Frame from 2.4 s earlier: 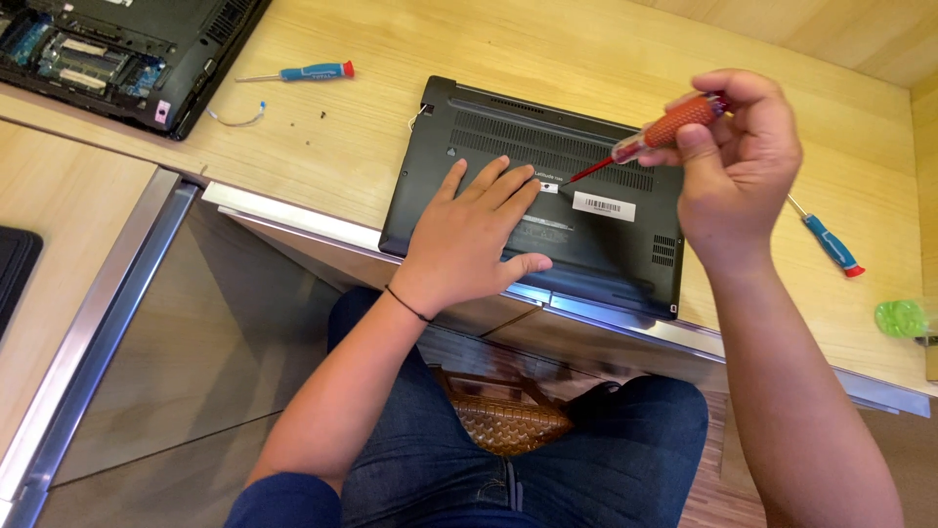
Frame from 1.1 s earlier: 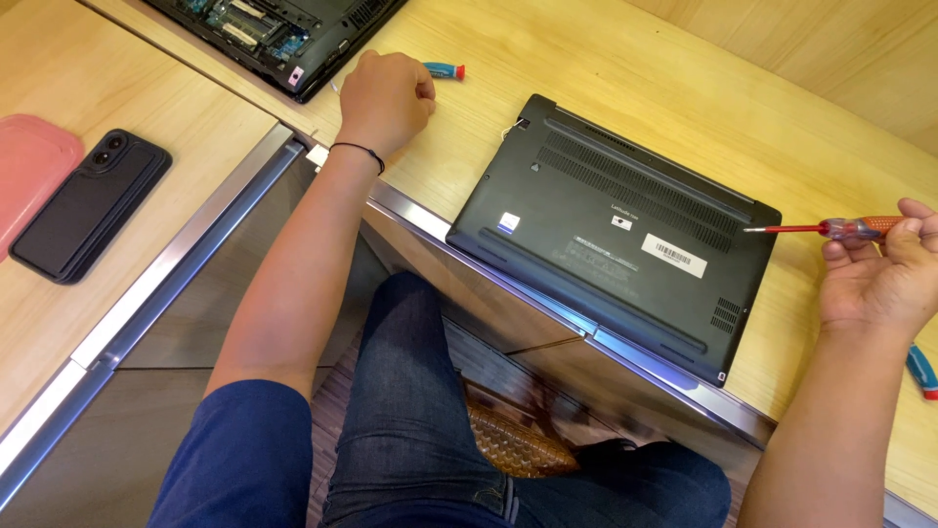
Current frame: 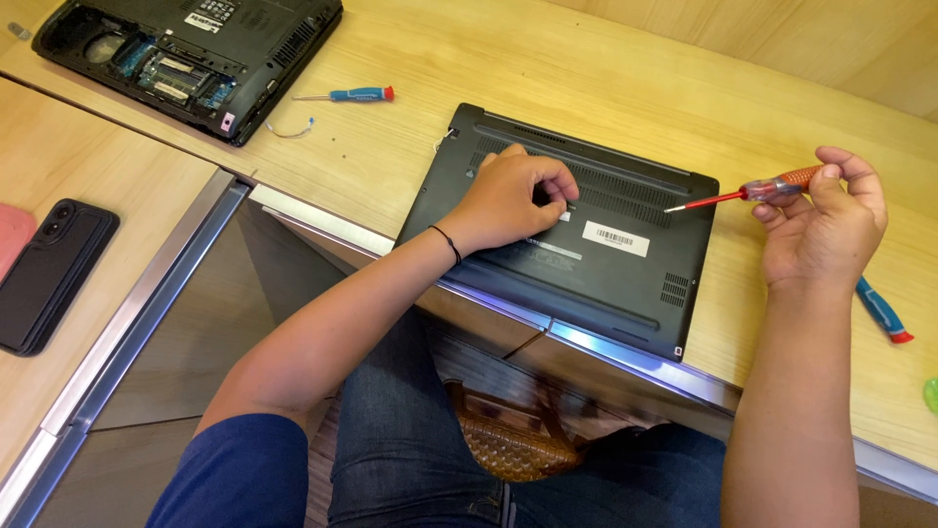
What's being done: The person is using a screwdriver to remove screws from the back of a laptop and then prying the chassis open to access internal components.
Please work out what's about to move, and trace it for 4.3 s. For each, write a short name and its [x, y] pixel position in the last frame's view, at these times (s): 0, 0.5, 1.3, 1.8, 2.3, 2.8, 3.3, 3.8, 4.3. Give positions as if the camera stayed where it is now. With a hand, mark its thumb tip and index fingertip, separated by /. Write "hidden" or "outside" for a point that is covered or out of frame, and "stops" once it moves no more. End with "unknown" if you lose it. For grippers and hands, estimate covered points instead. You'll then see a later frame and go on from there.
red-orange handled screwdriver: [762, 189] [762, 189] [677, 131] [660, 142] [648, 147] [628, 158] stops
right hand: [819, 171]/[822, 156] [815, 171]/[821, 157] [702, 92]/[734, 61] [670, 121]/[711, 97] [654, 128]/[693, 106] [628, 149]/[668, 119] stops

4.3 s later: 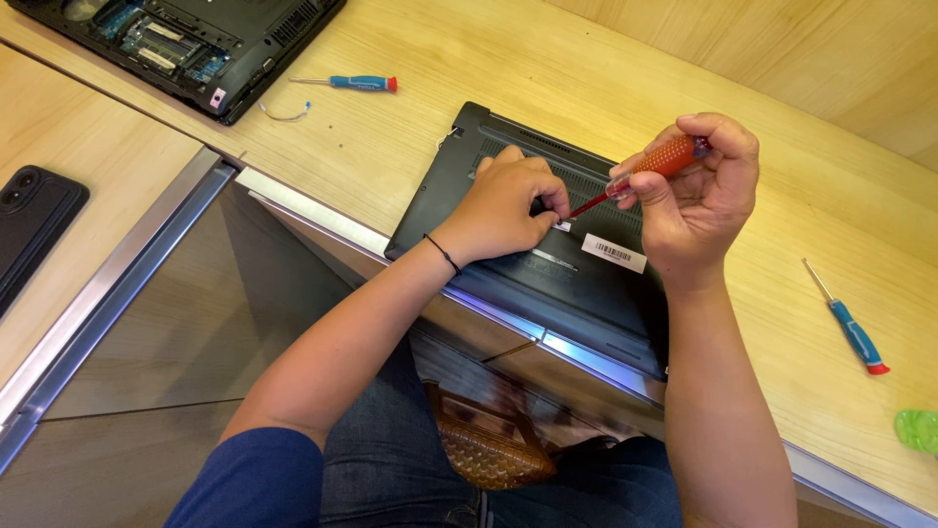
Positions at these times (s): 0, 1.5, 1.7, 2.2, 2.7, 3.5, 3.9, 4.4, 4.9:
red-orange handled screwdriver: [640, 172] [606, 168] [611, 173] [612, 171] [596, 161] [601, 165] [597, 165] [603, 168] [610, 170]
left hand: [556, 214]/[564, 224] [591, 175]/[591, 180] [593, 187]/[602, 168] [610, 205]/[604, 176] [601, 185]/[583, 184] [595, 186]/[600, 153] [597, 180]/[598, 157] [590, 187]/[593, 177] [606, 191]/[609, 169]
right hand: [639, 161]/[683, 134] [610, 172]/[632, 106] [594, 174]/[629, 120] [579, 179]/[621, 115] [579, 172]/[605, 103] [604, 159]/[612, 120] [579, 167]/[602, 117] [596, 170]/[616, 121] [605, 170]/[623, 122]

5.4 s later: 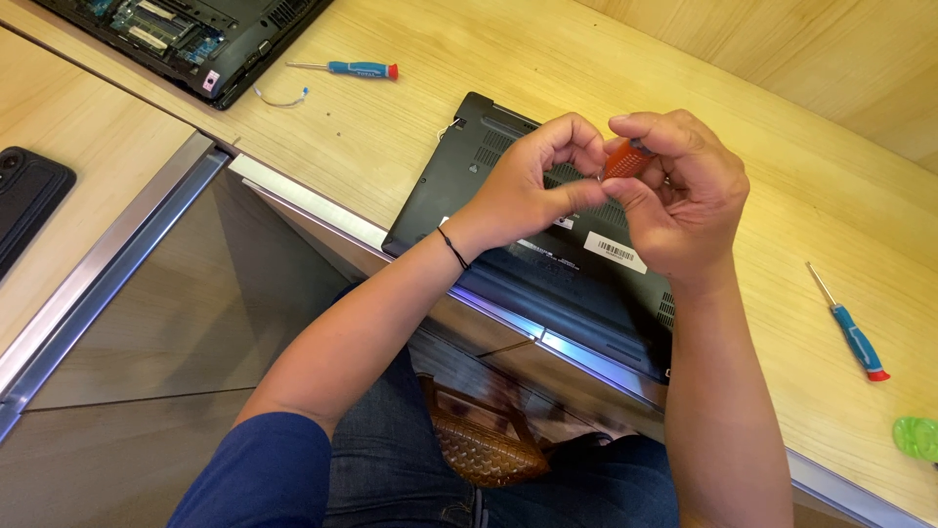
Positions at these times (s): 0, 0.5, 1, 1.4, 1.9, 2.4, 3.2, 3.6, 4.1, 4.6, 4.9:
red-orange handled screwdriver: [616, 169] [618, 167] [637, 174] [641, 149] [821, 131] [845, 157] [814, 164] [830, 158] [827, 148] [819, 147] [831, 153]
left hand: [615, 195]/[610, 162] [610, 189]/[609, 139] [617, 204]/[609, 174] [565, 202]/[568, 194] [540, 225]/[555, 220] [535, 225]/[559, 228] [720, 207]/[730, 178] [784, 182]/[766, 181] [779, 180]/[795, 168] [781, 171]/[800, 160] [795, 189]/[800, 171]
right hand: [600, 171]/[621, 122] [611, 160]/[618, 114] [601, 150]/[637, 136] [633, 139]/[682, 83] [862, 91]/outside [858, 133]/[937, 99] [782, 146]/[865, 108] [805, 144]/[846, 122] [806, 135]/[839, 103] [815, 146]/[854, 112] [807, 144]/[867, 107]

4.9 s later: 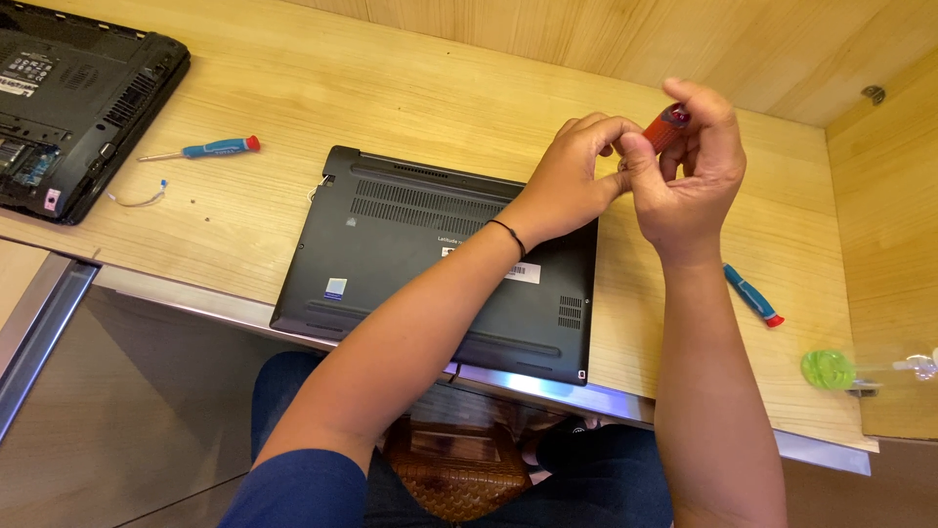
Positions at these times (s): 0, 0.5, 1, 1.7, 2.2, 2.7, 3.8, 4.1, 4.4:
red-orange handled screwdriver: [654, 139] [647, 144] [658, 144] [639, 145] [681, 116] [356, 69] [302, 67] [316, 92] [304, 99]
left hand: [644, 173]/[642, 157] [645, 167]/[635, 158] [639, 175]/[639, 158] [595, 166]/[624, 132] [237, 175]/[254, 156] [297, 185]/[331, 165] [302, 189]/[334, 165] [304, 173]/[331, 166] [355, 99]/[319, 114]
right hand: [634, 134]/[666, 94] [622, 141]/[654, 107] [643, 128]/[674, 110] [627, 134]/[659, 90] [674, 100]/[766, 52] [351, 75]/outside [314, 45]/[279, 17] [271, 27]/[344, 53] [280, 41]/[333, 58]

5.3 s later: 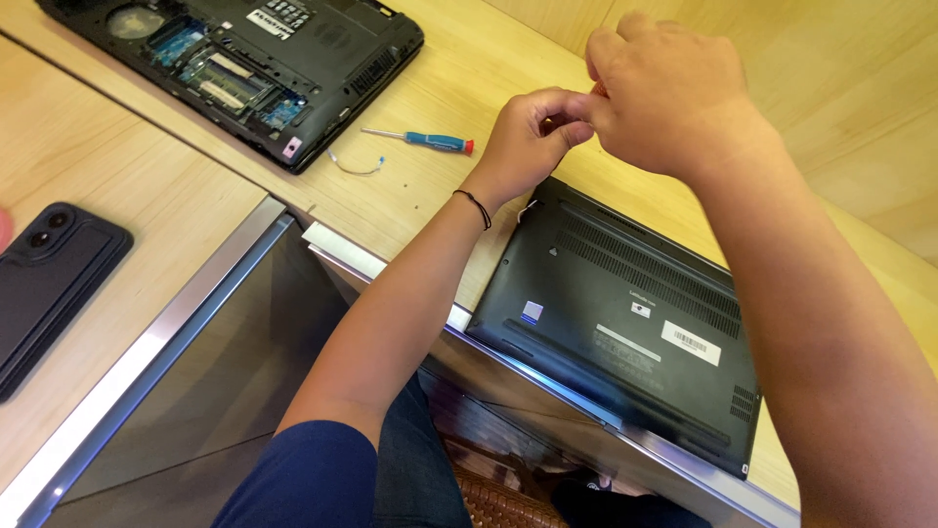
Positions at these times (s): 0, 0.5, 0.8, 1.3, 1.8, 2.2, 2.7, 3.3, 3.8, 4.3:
red-orange handled screwdriver: [580, 120] [589, 114] [582, 108] [593, 117] [586, 122] [594, 113] hidden hidden [602, 114] [579, 225]
left hand: [591, 131]/[598, 117] [576, 131]/[593, 105] [581, 138]/[589, 114] [573, 137]/[579, 119] [573, 133]/[583, 108] [600, 147]/[579, 124] [590, 146]/[581, 131] [568, 116]/[582, 116] [583, 132]/[601, 120] [486, 235]/[506, 235]
right hand: [589, 97]/[609, 83] [616, 91]/[598, 92] [617, 82]/[593, 61] [621, 96]/[589, 76] [582, 61]/[635, 91] [610, 118]/[601, 112] [583, 124]/[612, 114] [570, 119]/[584, 86] [607, 125]/[600, 110] [594, 230]/[580, 220]

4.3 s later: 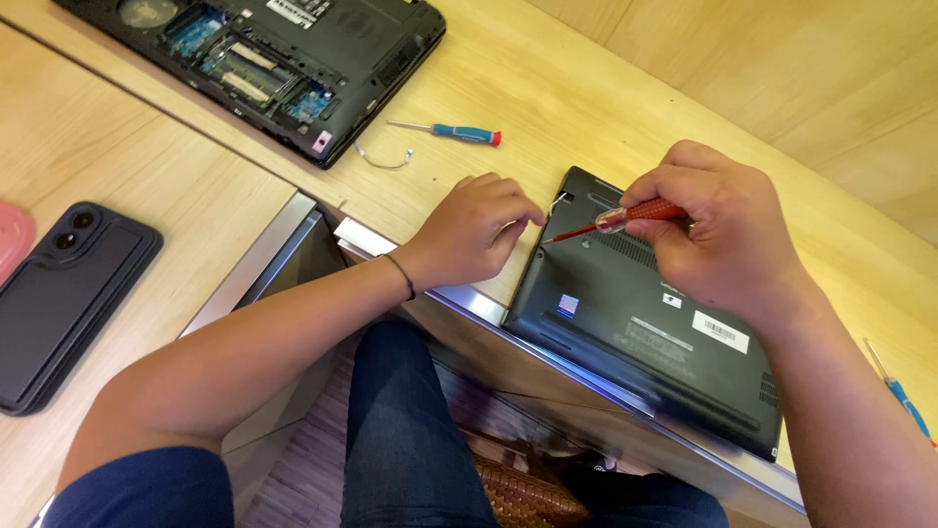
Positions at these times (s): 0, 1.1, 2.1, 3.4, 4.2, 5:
red-orange handled screwdriver: [621, 217] [587, 216] [561, 230] [561, 234] [574, 232] [557, 239]
left hand: [520, 227]/[541, 226] [582, 238]/[566, 225] [551, 239]/[557, 231] [569, 244]/[556, 222] [582, 258]/[558, 239] [569, 247]/[563, 232]
right hand: [636, 222]/[625, 213] [617, 216]/[586, 224] [606, 227]/[580, 213] [606, 242]/[566, 228] [593, 241]/[620, 236] [599, 246]/[557, 203]

